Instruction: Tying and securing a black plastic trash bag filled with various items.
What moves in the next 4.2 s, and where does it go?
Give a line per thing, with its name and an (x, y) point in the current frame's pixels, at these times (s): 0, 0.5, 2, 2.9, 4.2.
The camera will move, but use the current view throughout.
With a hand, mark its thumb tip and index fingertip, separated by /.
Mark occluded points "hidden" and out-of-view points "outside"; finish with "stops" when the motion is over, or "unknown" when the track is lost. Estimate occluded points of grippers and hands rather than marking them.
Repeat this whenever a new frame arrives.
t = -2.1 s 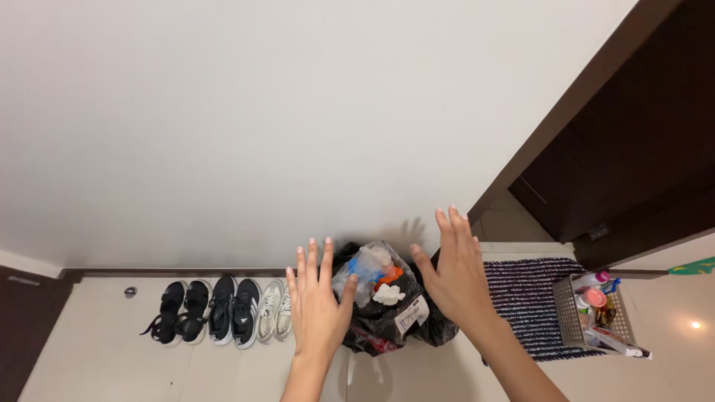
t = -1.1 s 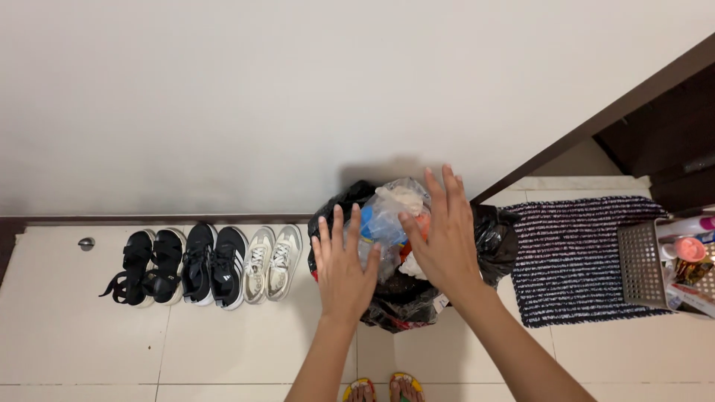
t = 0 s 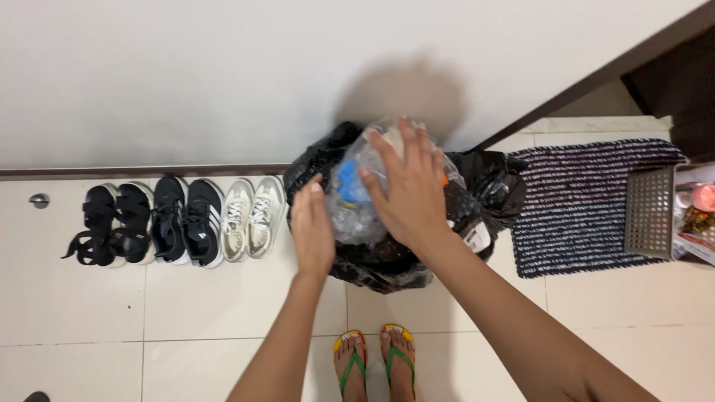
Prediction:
open black trash bag full of rubbish: (382, 209) (375, 209) (369, 200) (365, 208) (384, 204)
crumpled clear plastic wrapper with blue print: (357, 188) (358, 189) (342, 186) (335, 192) (352, 184)
left hand: (314, 187)/(320, 176) (344, 195)/(328, 174) (281, 207)/(257, 211) (282, 235)/(271, 229) (332, 232)/(337, 220)
right hand: (362, 170)/(372, 131) (345, 197)/(349, 154) (366, 178)/(371, 124) (348, 224)/(334, 191) (357, 251)/(359, 182)

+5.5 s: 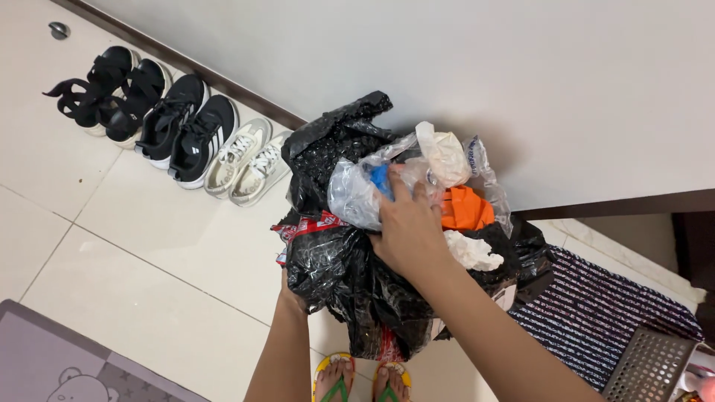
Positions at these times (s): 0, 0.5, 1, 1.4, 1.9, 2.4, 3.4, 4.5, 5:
open black trash bag full of rubbish: (391, 229) (395, 226) (393, 231) (394, 240) (383, 250) (379, 264) (383, 263) (383, 271) (385, 273)
crumpled clear plastic wrapper with blue print: (371, 188) (371, 186) (370, 194) (384, 209) (362, 221) (351, 235) (395, 243) (388, 252) (391, 254)
left hand: (308, 239)/(327, 233) (313, 268)/(324, 261) (273, 265)/(273, 268) (271, 262)/(279, 268) (305, 304)/(319, 313) (289, 295)/(300, 290) (258, 254)/(267, 252) (250, 229)/(245, 222) (285, 218)/(266, 208)
right hand: (373, 237)/(371, 185) (372, 234)/(372, 181) (373, 242)/(372, 192) (392, 258)/(383, 207) (363, 279)/(364, 225) (325, 311)/(313, 238) (343, 285)/(334, 268) (348, 296)/(327, 279) (345, 294)/(315, 257)

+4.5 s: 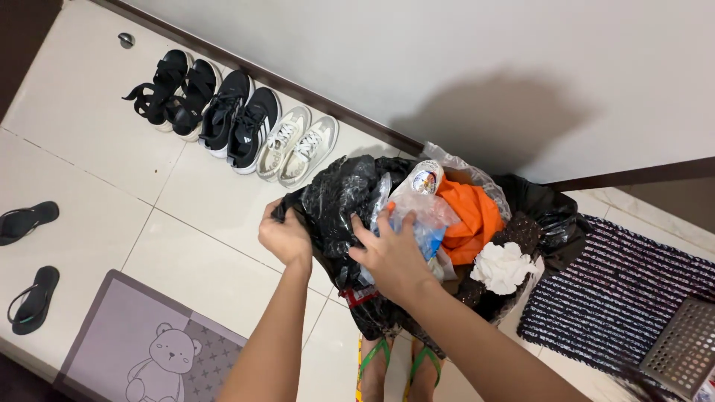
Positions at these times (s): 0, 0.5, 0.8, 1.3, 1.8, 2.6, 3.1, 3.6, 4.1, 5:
open black trash bag full of rubbish: (411, 243) (413, 245) (412, 243) (430, 243) (430, 240) (428, 241) (430, 242) (422, 237) (421, 232) (407, 248)
crumpled clear plastic wrapper with blue print: (416, 226) (419, 227) (418, 228) (426, 228) (442, 214) (434, 230) (444, 230) (440, 212) (437, 194) (423, 205)
left hand: (288, 208)/(283, 201) (319, 197)/(301, 188) (285, 167)/(283, 168) (364, 225)/(363, 220) (345, 206)/(345, 208) (387, 218)/(343, 176) (388, 221)/(350, 180) (386, 214)/(351, 175) (383, 205)/(355, 166) (376, 211)/(358, 173)
right hand: (379, 266)/(359, 251) (377, 264)/(348, 232) (371, 267)/(356, 246) (371, 254)/(372, 236) (379, 278)/(362, 212) (537, 240)/(516, 238) (508, 214)/(492, 205) (480, 193)/(474, 185) (469, 180)/(455, 178) (464, 189)/(464, 189)

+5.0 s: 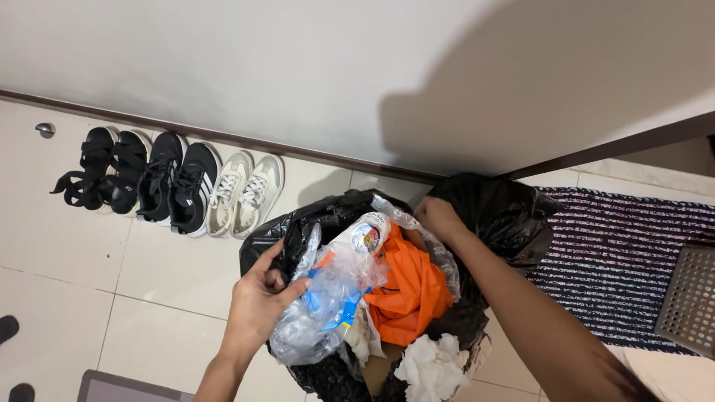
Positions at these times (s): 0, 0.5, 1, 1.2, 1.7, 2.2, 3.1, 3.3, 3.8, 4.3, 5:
open black trash bag full of rubbish: (363, 301) (366, 289) (374, 283) (368, 287) (371, 288) (361, 276) (361, 269) (358, 275) (363, 269) stops
crumpled clear plastic wrapper with blue print: (328, 299) (329, 299) (327, 315) stops
black plastic mailer with white label and red tape: (423, 380) (423, 380) (423, 380) (423, 380) (423, 380) (423, 380) (423, 380) (423, 380) (423, 380) (423, 380) (413, 366)
left hand: (307, 285)/(283, 243) (305, 282)/(270, 243) (250, 256)/(247, 263) (244, 278)/(239, 282) (254, 294)/(249, 299) (248, 279)/(247, 280) (266, 276)/(261, 269) (218, 285)/(212, 282) (276, 293)/(262, 283) (259, 289)/(250, 294) (272, 290)/(267, 293)
right hand: (418, 214)/(419, 214) (432, 213)/(432, 206) (437, 198)/(434, 186) (446, 209)/(443, 190) (458, 236)/(467, 234) (462, 252)/(457, 236) (479, 274)/(466, 257) (471, 278)/(460, 252) (488, 286)/(469, 257) (509, 285)/(507, 270) (450, 319)/(464, 313)

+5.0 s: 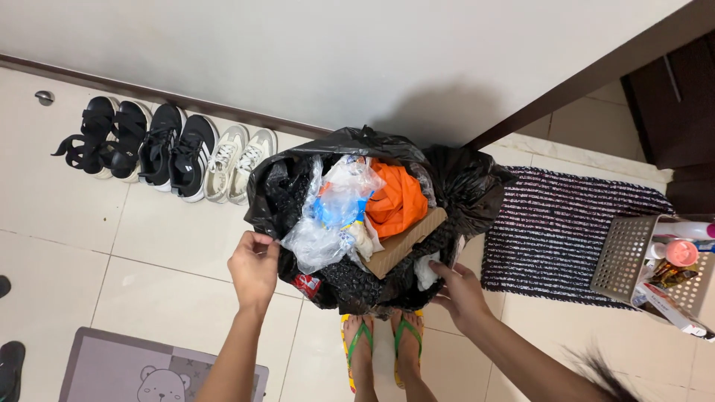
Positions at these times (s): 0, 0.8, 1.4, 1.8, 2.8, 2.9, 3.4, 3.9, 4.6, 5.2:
open black trash bag full of rubbish: (355, 223) (348, 211) (345, 204) (342, 200) (349, 203) (346, 202) (332, 197) (327, 192) (312, 197) (317, 190)
black plastic mailer with white label and red tape: (402, 295) (385, 229) (371, 216) (343, 204) (351, 198) (350, 197) (341, 193) (337, 187) (323, 192) (329, 186)
left hand: (275, 241)/(269, 244) (263, 234)/(258, 237) (280, 211)/(248, 203) (281, 219)/(279, 196) (296, 290)/(292, 296) (300, 287)/(294, 295) (319, 303)/(315, 291) (311, 299)/(318, 284) (322, 307)/(318, 284) (316, 274)/(312, 267)
right hand: (433, 266)/(445, 265) (353, 223)/(373, 193) (358, 252)/(347, 224) (322, 235)/(303, 213) (314, 235)/(309, 200) (311, 230)/(307, 196) (297, 198)/(302, 167) (294, 171)/(310, 144) (306, 237)/(280, 169) (306, 196)/(283, 155)

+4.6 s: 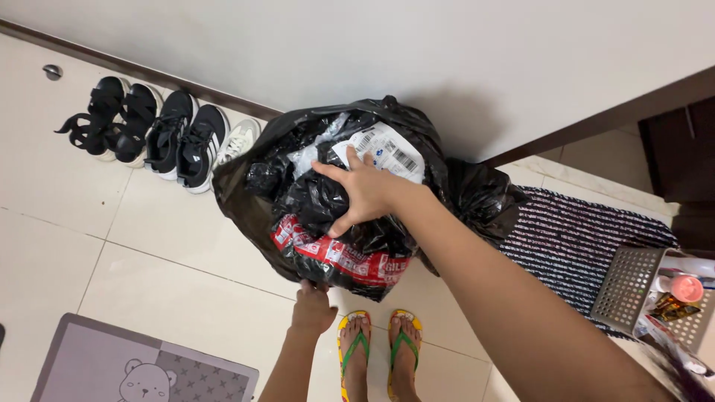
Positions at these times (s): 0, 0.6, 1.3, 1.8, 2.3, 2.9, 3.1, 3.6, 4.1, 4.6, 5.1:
open black trash bag full of rubbish: (335, 195) (341, 189) (334, 202) (342, 209) (340, 212) (337, 212) (336, 221) (332, 216) (340, 204) (352, 202) (349, 209)
black plastic mailer with white label and red tape: (360, 192) (363, 187) (363, 204) (363, 211) (360, 212) (358, 215) (356, 216) (350, 208) (355, 197) (361, 192) (360, 200)
left hand: (331, 308)/(328, 284) (328, 274)/(324, 266) (306, 275)/(311, 285) (320, 309)/(320, 326) (393, 329)/(383, 300) (407, 294)/(399, 271) (405, 283)/(404, 259) (410, 260)/(416, 260) (424, 258)/(431, 251) (425, 230)/(422, 160) (414, 247)/(411, 177)
right hand: (335, 236)/(314, 164) (335, 194)/(317, 151) (352, 266)/(312, 208) (340, 219)/(322, 198) (334, 252)/(320, 203) (332, 257)/(314, 204) (329, 265)/(310, 211) (402, 202)/(401, 178) (428, 225)/(432, 203) (453, 222)/(461, 218) (479, 210)/(484, 215)

